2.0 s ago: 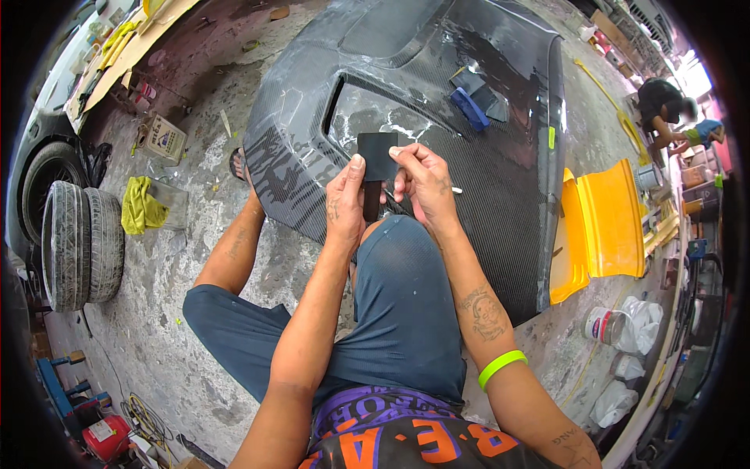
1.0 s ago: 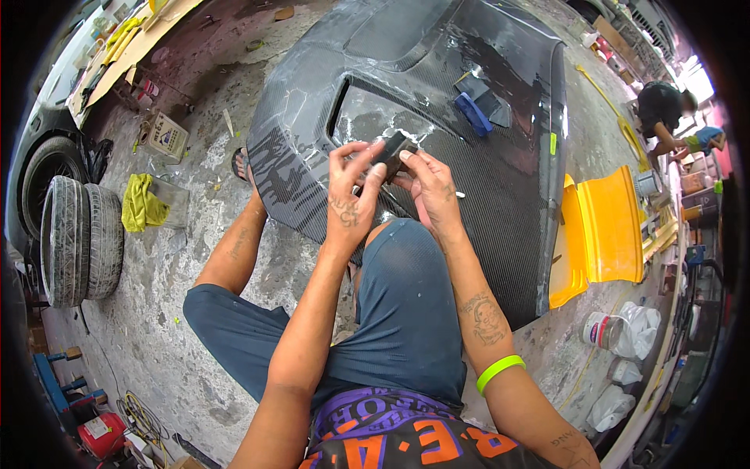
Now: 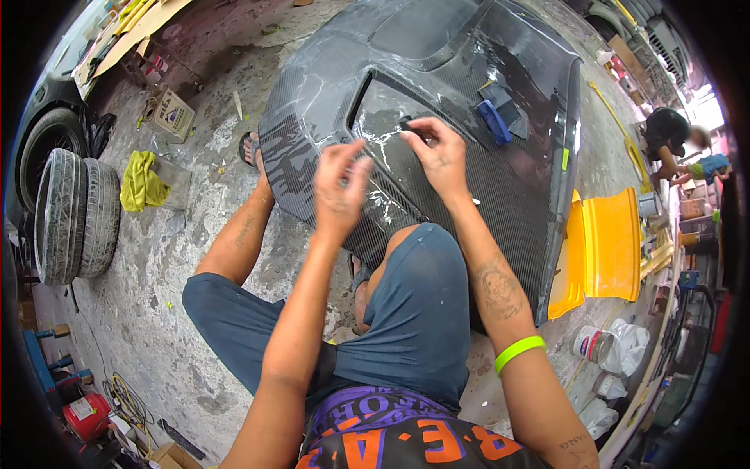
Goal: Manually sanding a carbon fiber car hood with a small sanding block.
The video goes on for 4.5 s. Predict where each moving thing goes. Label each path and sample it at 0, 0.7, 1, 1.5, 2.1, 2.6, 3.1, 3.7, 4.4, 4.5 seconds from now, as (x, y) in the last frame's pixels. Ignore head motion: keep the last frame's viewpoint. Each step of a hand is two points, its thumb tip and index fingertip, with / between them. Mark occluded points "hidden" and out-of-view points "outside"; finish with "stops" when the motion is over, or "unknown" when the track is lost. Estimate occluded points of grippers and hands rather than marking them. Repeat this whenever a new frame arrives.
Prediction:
small black sandpaper piece: (410, 125) (382, 144) (386, 149) (387, 147) (378, 138) (377, 131) (378, 141) stops
flat dark sanding stick: (427, 138) (399, 154) (404, 159) (404, 156) (395, 147) (393, 138) (396, 150) stops
left hand: (367, 162)/(362, 142) (313, 153)/(299, 139) (315, 152)/(298, 138) (315, 148)/(300, 136) stops
right hand: (410, 131)/(415, 126) (386, 155)/(381, 143) (391, 157)/(385, 147) (387, 154)/(384, 146) (378, 147)/(377, 140) (379, 140)/(377, 134) (381, 150)/(377, 141) stops

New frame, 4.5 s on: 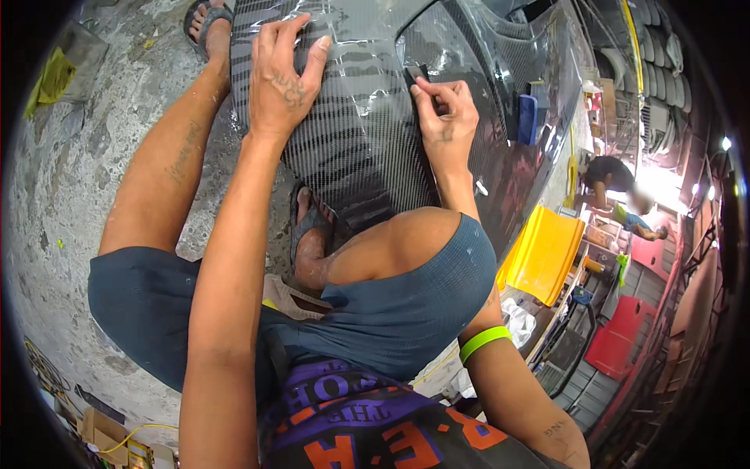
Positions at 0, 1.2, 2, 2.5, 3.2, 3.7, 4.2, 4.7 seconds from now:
small black sandpaper piece: (416, 75) (414, 77) (422, 68) (419, 80) (421, 85) (420, 83) (419, 82) (424, 53)
right hand: (420, 83)/(423, 74) (412, 82)/(415, 75) (416, 79)/(419, 71) (417, 91)/(421, 84) (419, 96)/(418, 80) (419, 98)/(417, 83) (419, 102)/(418, 85) (429, 73)/(428, 58)

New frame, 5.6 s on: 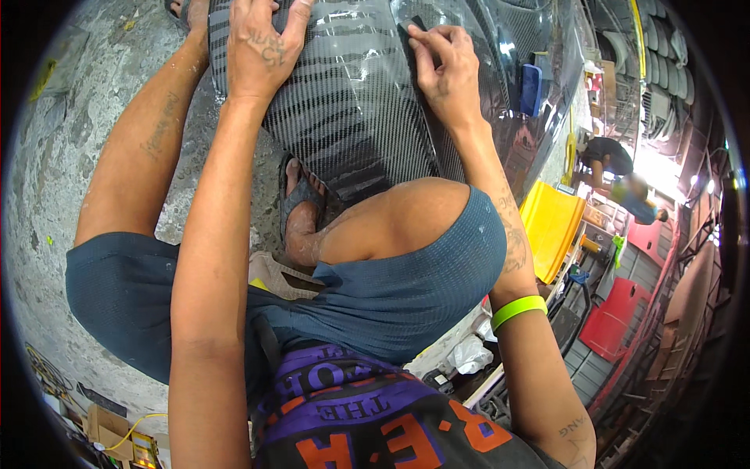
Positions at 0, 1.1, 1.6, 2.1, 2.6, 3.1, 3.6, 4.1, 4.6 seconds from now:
small black sandpaper piece: (415, 26) (403, 29) (417, 31) (418, 25) (412, 36) (410, 35) (412, 38) (417, 40) (421, 41)

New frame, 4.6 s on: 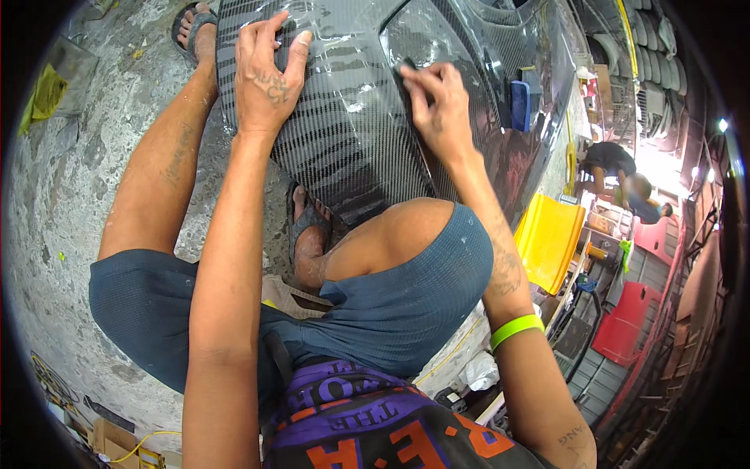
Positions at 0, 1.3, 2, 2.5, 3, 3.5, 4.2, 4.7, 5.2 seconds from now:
small black sandpaper piece: (407, 66) (398, 53) (392, 49) (404, 56) (409, 64) (421, 76) (415, 66) (405, 80) (402, 67)
left hand: (305, 38)/(286, 15) (306, 34)/(289, 10) (299, 34)/(284, 12) (306, 36)/(291, 12) (310, 36)/(293, 11) (321, 49)/(296, 21) (311, 41)/(293, 17) (306, 40)/(286, 17) (303, 40)/(283, 17)
right hand: (408, 82)/(404, 68) (399, 69)/(396, 56) (395, 69)/(391, 56) (402, 72)/(398, 59) (405, 80)/(402, 66) (425, 85)/(418, 69) (413, 80)/(412, 66) (409, 89)/(406, 75) (404, 85)/(401, 70)

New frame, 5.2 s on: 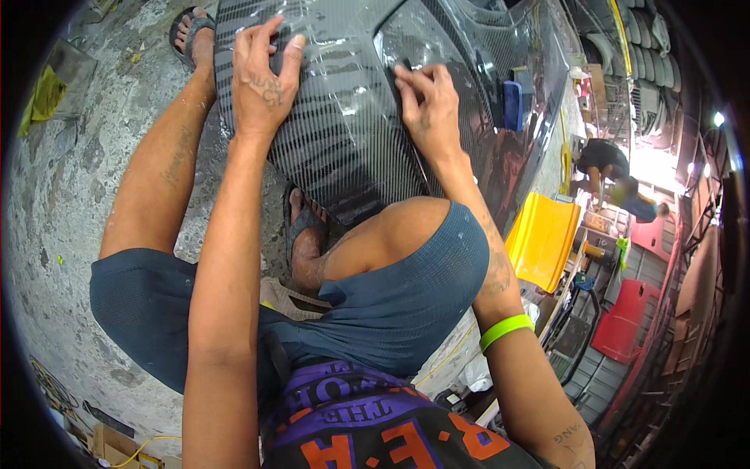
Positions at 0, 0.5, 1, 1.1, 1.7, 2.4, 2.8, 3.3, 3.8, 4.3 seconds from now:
small black sandpaper piece: (401, 68) (435, 71) (398, 69) (399, 66) (399, 72) (399, 58) (402, 72) (403, 73) (399, 68) hidden
right hand: (402, 85)/(400, 71) (433, 86)/(432, 70) (404, 83)/(402, 71) (401, 83)/(397, 71) (404, 85)/(397, 74) (407, 79)/(401, 69) (408, 84)/(400, 73) (415, 81)/(407, 72) stops

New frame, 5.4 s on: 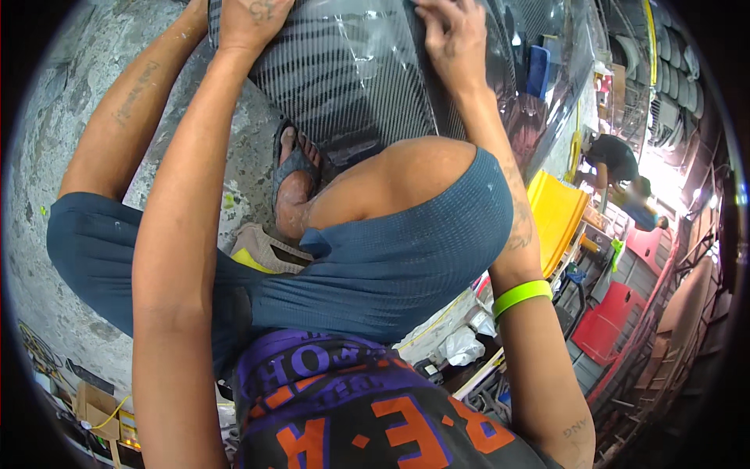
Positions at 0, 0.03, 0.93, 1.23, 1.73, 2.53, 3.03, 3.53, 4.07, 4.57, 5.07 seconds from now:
small black sandpaper piece: hidden hidden (417, 20) (420, 17) (417, 17) outside (427, 46) stops
blue sanding block: (537, 73) (537, 73) (537, 73) (537, 73) (537, 73) (537, 73) (537, 73) (539, 64) (522, 76) (522, 85) (527, 102)
right hand: (424, 17)/(418, 9) (421, 20)/(415, 12) (424, 28)/(416, 17) (423, 26)/(415, 16) (423, 25)/(415, 15) (438, 3)/outside (470, 73)/(488, 57) (544, 74)/(552, 73) (524, 81)/(529, 80) (529, 88)/(530, 90) (540, 105)/(551, 105)

